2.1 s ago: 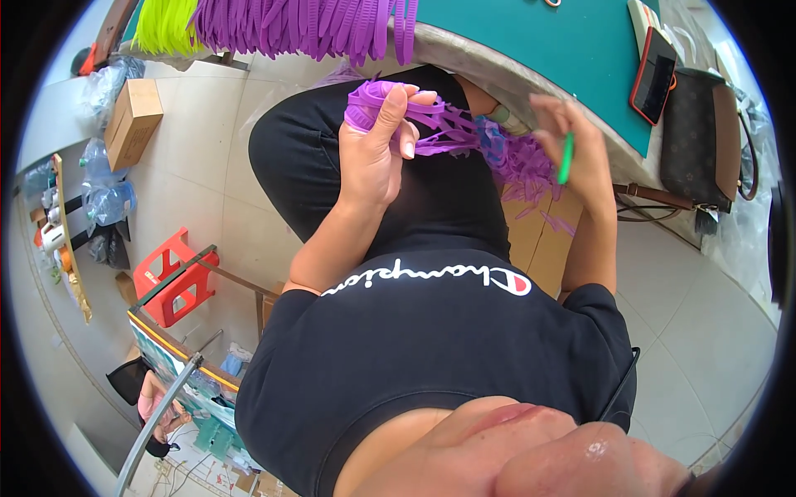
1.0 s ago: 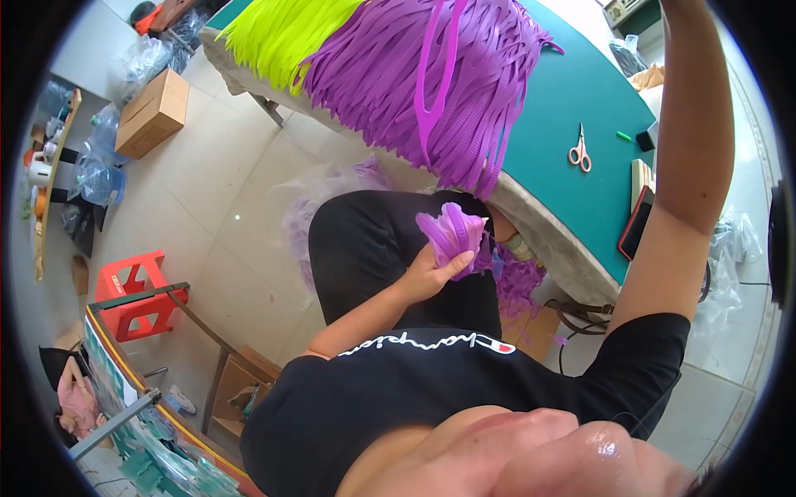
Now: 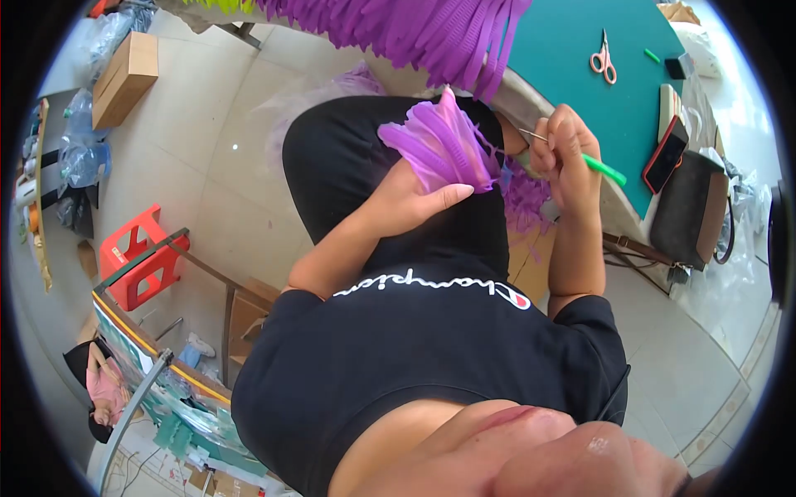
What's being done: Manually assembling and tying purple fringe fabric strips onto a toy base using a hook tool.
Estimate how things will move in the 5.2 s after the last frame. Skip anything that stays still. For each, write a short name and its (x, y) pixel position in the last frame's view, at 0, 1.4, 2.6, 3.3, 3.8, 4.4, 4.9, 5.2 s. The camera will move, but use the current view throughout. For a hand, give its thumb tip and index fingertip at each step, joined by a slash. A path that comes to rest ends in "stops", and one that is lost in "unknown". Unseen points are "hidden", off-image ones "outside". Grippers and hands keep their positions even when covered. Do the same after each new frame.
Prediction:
green-handled hook tool: (590, 163) (665, 157) (536, 229) (502, 227) (536, 196) (706, 308) hidden hidden
small purple bundle of straps: (442, 147) (483, 218) (454, 167) (451, 167) (464, 168) (469, 172) (491, 217) (483, 216)
purple slotted strap: hidden hidden hidden hidden hidden (661, 247) (660, 105) hidden
left hand: (467, 190)/(469, 136) (486, 259)/(497, 217) (471, 160)/(472, 159) (475, 160)/(474, 167) (485, 173)/(478, 164) (457, 165)/(459, 160) (495, 232)/(508, 209) (486, 216)/(498, 204)
right hand: (572, 121)/(549, 133) (649, 129)/(637, 120) (521, 227)/(507, 192) (474, 211)/(485, 198) (501, 182)/(524, 186) (739, 279)/(738, 274) unknown

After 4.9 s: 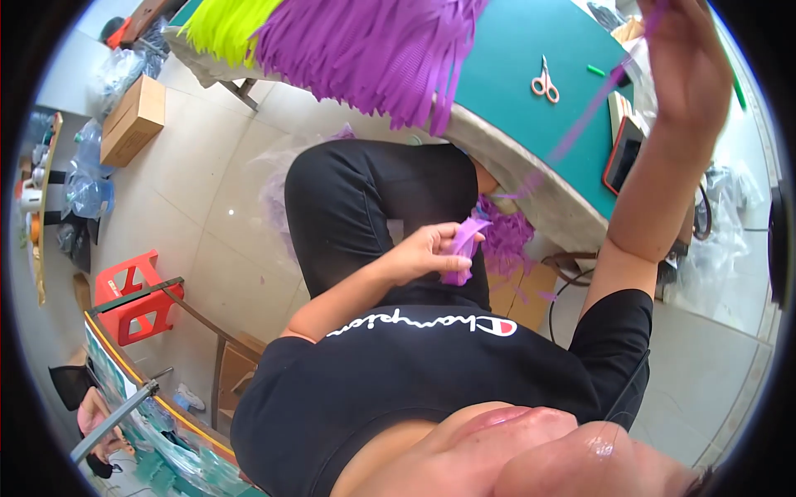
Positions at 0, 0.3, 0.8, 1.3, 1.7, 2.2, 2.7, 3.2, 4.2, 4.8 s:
green-handled hook tool: (736, 84) (639, 14) outside (508, 202) (509, 217) (555, 191) (503, 234) (565, 183) (477, 268) (620, 262)
small purple bundle of straps: (464, 248) (458, 250) (454, 242) (409, 186) (422, 190) (448, 231) (445, 225) (451, 243) (439, 208) (457, 235)
left hand: (469, 261)/(481, 240) (459, 248)/(473, 238) (457, 249)/(469, 225) (428, 207)/(401, 149) (442, 212)/(413, 155) (449, 271)/(459, 212) (462, 261)/(451, 187) (453, 276)/(469, 233) (444, 210)/(443, 210) (450, 232)/(447, 230)

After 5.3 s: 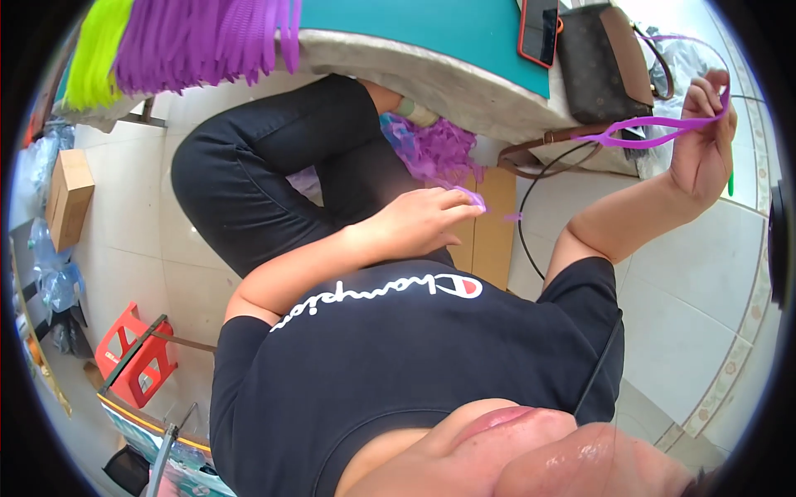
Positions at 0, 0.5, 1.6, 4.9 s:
green-handled hook tool: (730, 181) outside (433, 27) hidden
purple slotted strap: (657, 129) (398, 9) hidden hidden
left hand: (465, 234)/(475, 216) (372, 144)/(380, 131) (277, 225)/(273, 234) (222, 190)/(221, 192)
right hand: (729, 118)/(728, 108) outside (397, 17)/(420, 19) (748, 306)/(749, 304)

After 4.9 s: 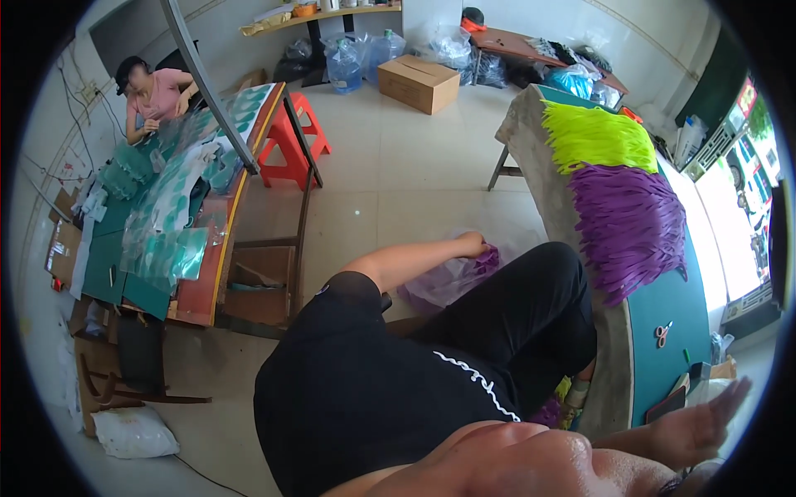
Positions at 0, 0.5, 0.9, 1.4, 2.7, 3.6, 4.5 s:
green-handled hook tool: hidden (524, 328) (557, 369) hidden (585, 377) (589, 356) (595, 346)
large purple sheet of straps: (486, 258) (514, 248) (540, 333) (593, 426) (555, 314) (549, 329) (517, 293)
left hand: (491, 247)/(483, 246) (532, 224)/(527, 234) (533, 372)/(541, 350) (524, 383)/(563, 360) (560, 309)/(582, 300) (533, 322)/(574, 311) (504, 243)/(525, 233)
right hand: (713, 429)/(716, 392) (529, 304)/(547, 296) (573, 321)/(564, 324) (660, 438)/(650, 433) (585, 343)/(586, 361) (586, 333)/(578, 337) (588, 323)/(589, 336)

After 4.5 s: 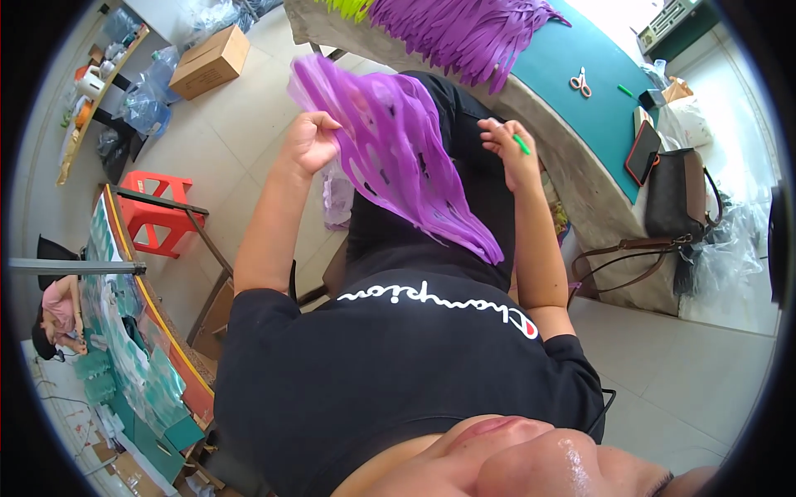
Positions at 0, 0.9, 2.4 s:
green-handled hook tool: (519, 142) (529, 171) (587, 201)
large purple sheet of straps: (396, 152) (457, 147) (483, 190)
left hand: (335, 123)/(353, 96) (458, 121)/(469, 113) (454, 148)/(454, 135)
right hand: (493, 125)/(505, 136) (504, 155)/(516, 156) (570, 177)/(585, 182)

